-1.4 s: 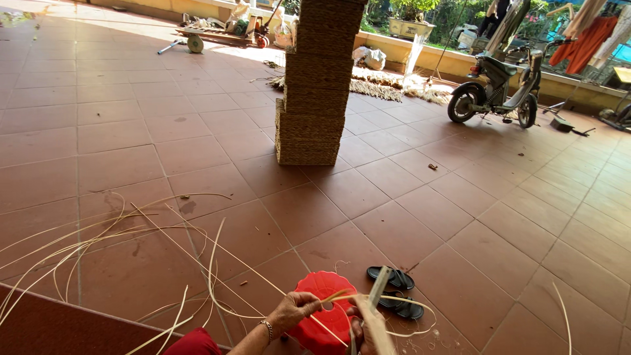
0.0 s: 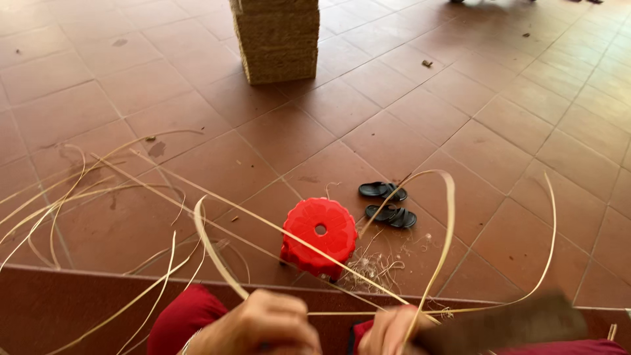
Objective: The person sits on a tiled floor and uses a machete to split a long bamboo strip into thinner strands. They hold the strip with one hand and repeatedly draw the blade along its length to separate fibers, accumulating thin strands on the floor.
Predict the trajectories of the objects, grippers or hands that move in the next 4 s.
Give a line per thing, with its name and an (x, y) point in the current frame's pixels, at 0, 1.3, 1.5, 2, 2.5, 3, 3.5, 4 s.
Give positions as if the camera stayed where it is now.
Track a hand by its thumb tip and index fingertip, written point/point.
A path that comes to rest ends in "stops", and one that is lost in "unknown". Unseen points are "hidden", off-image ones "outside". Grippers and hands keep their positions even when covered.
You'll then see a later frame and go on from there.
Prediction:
machete with wooden handle: (483, 328) (433, 258) (399, 261) (394, 270) (452, 252) (400, 290) (404, 257) (376, 239)
long bamboo strip: (419, 311) (336, 273) (324, 260) (334, 269) (346, 288) (358, 294) (365, 281) (352, 266)
left hand: outside (309, 277)/(309, 272) (300, 267)/(299, 259) (308, 273)/(307, 266) (327, 289)/(325, 283) (338, 294)/(336, 285) (336, 282)/(337, 279) (341, 277)/(343, 275)
right hand: (408, 326)/(396, 329) (455, 246)/(407, 236) (420, 247)/(396, 235) (400, 274)/(414, 237) (473, 246)/(456, 233) (382, 290)/(370, 285) (389, 248)/(381, 255) (364, 231)/(363, 239)

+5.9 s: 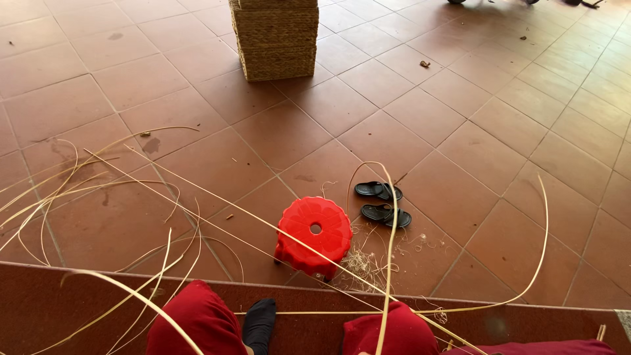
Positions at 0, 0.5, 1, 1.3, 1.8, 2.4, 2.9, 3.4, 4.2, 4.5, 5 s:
machete with wooden handle: hidden (452, 310) (411, 246) (432, 246) (417, 267) (399, 247) (380, 236) (374, 221) (364, 217) stops
long bamboo strip: (385, 320) (399, 329) (348, 305) (360, 296) (348, 278) (358, 258) (342, 242) (333, 229) (333, 236) (332, 243) (324, 226)
left hand: outside (302, 323)/(299, 312) (333, 317)/(330, 310) (325, 296)/(320, 290) (327, 282)/(322, 278) (323, 260)/(322, 256) (326, 257)/(328, 252) (315, 237)/(317, 235) (323, 244)/(324, 242) (321, 251)/(323, 250) (308, 229)/(309, 230)
right hand: (390, 353)/outside (409, 319)/(393, 327) (397, 237)/(390, 240) (421, 235)/(415, 240) (410, 272)/(380, 254) (381, 238)/(376, 241) (368, 221)/(365, 224) (352, 223)/(342, 223) (342, 217)/(338, 223) (341, 219)/(338, 224) (353, 217)/(345, 215)

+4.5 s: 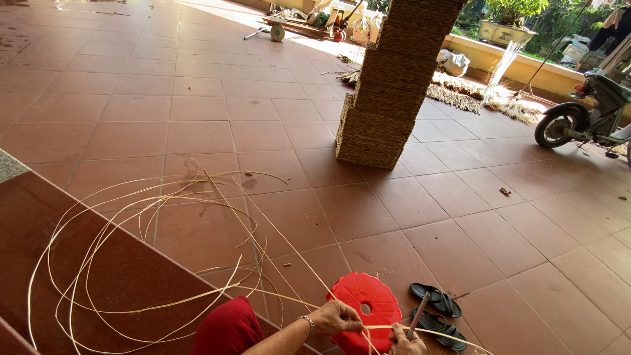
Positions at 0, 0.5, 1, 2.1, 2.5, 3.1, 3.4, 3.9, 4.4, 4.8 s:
machete with wooden handle: (416, 319) (418, 317) (411, 344) outside (457, 349) outside outside (425, 343) (405, 340) (411, 335)
long bamboo strip: (380, 327) (377, 308) (388, 326) outside outside outside outside (391, 330) (386, 324) (386, 324)
left hand: (369, 330)/(370, 331) (363, 303)/(363, 304) (377, 324)/(374, 320) outside outside outside/(374, 348) (375, 353)/(364, 348) (366, 333)/(365, 331) (371, 326)/(360, 325) (371, 328)/(361, 328)
right hand: (394, 308)/(390, 312) (407, 310)/(398, 305) (400, 326)/(388, 321) outside (437, 336)/(428, 336) outside/(392, 345) (406, 352)/(397, 354) (417, 325)/(409, 327) (388, 327)/(378, 324) (396, 324)/(388, 325)

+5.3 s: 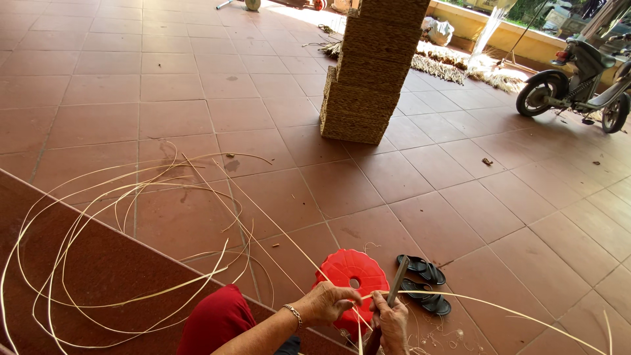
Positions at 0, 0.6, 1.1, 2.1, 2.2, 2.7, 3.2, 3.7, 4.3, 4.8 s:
machete with wooden handle: (390, 299) (388, 314) (353, 308) (375, 328) (377, 332) (364, 347) (388, 351) outside outside outside
long bamboo strip: (375, 294) (404, 300) (493, 310) (477, 317) (470, 312) (462, 332) (464, 344) (475, 351) (482, 353) (473, 345)
left hand: (353, 305)/(359, 303) (318, 295)/(321, 291) outside (343, 308)/(346, 315) (347, 313)/(350, 315) (349, 318)/(353, 315) (340, 311)/(342, 309) (318, 298)/(322, 296) (290, 279)/(294, 277) (261, 260)/(266, 257)
right hand: (376, 286)/(372, 289) (381, 293)/(378, 298) (344, 287)/(340, 291) (361, 309)/(351, 314) (373, 313)/(358, 304) (366, 331)/(364, 310) (394, 330)/(390, 322) (414, 335)/(409, 328) (438, 341)/(436, 338) (451, 342)/(449, 341)

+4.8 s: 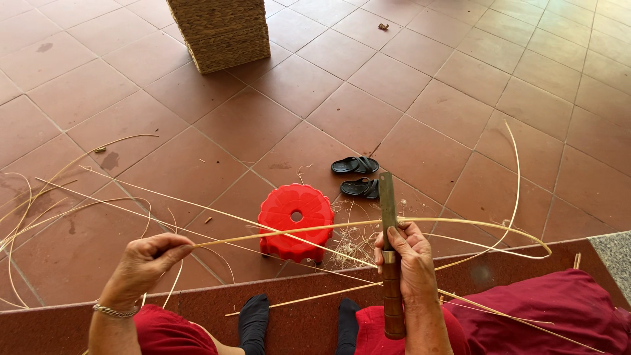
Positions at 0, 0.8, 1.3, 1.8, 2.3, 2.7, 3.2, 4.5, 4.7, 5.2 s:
machete with wooden handle: (390, 252) (331, 259) (342, 255) (356, 249) (365, 243) (362, 243) (318, 260) (323, 264) (328, 260) (355, 252)
long bamboo strip: (409, 219) (371, 219) (367, 217) (357, 218) (354, 216) (348, 216) (333, 225) (331, 229) stops
left hand: (188, 252)/(192, 245) (304, 243)/(303, 241) (277, 251)/(276, 249) (243, 256)/(242, 253) (203, 256)/(205, 252) (193, 244)/(194, 233) (293, 247)/(290, 244) (281, 250)/(280, 247) (275, 250)/(273, 248) (252, 253)/(248, 250)
right hand: (391, 227)/(389, 226) (329, 240)/(327, 235) (342, 233)/(338, 229) (355, 228)/(355, 222) (366, 221)/(365, 218) (361, 221)/(361, 220) (317, 242)/(316, 238) (318, 245)/(314, 235) (327, 240)/(323, 231) (356, 230)/(355, 223)

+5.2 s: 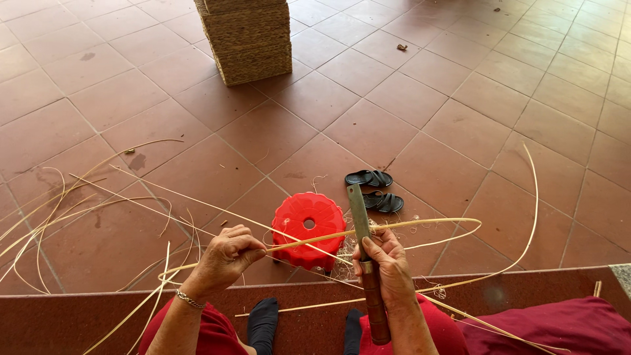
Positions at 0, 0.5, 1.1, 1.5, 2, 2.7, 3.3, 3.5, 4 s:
machete with wooden handle: (366, 260) (382, 254) (337, 267) (327, 276) (354, 264) (373, 254) (355, 256) (329, 261) (341, 257)
long bamboo strip: (340, 234) (337, 229) (329, 241) (325, 241) (321, 246) (313, 238) (306, 240) (308, 241) (297, 245)
left hand: (266, 255)/(262, 251) (238, 250)/(237, 247) (307, 249)/(307, 247) (308, 258)/(307, 252) (289, 262)/(286, 260) (237, 266)/(236, 261) (251, 257)/(251, 235) (297, 248)/(295, 241) (281, 256)/(277, 255)
right hand: (367, 239)/(367, 232) (383, 233)/(381, 229) (336, 247)/(335, 239) (324, 260)/(320, 240) (352, 243)/(349, 234) (371, 233)/(371, 226) (354, 236)/(353, 229) (328, 243)/(325, 235) (340, 236)/(336, 230)

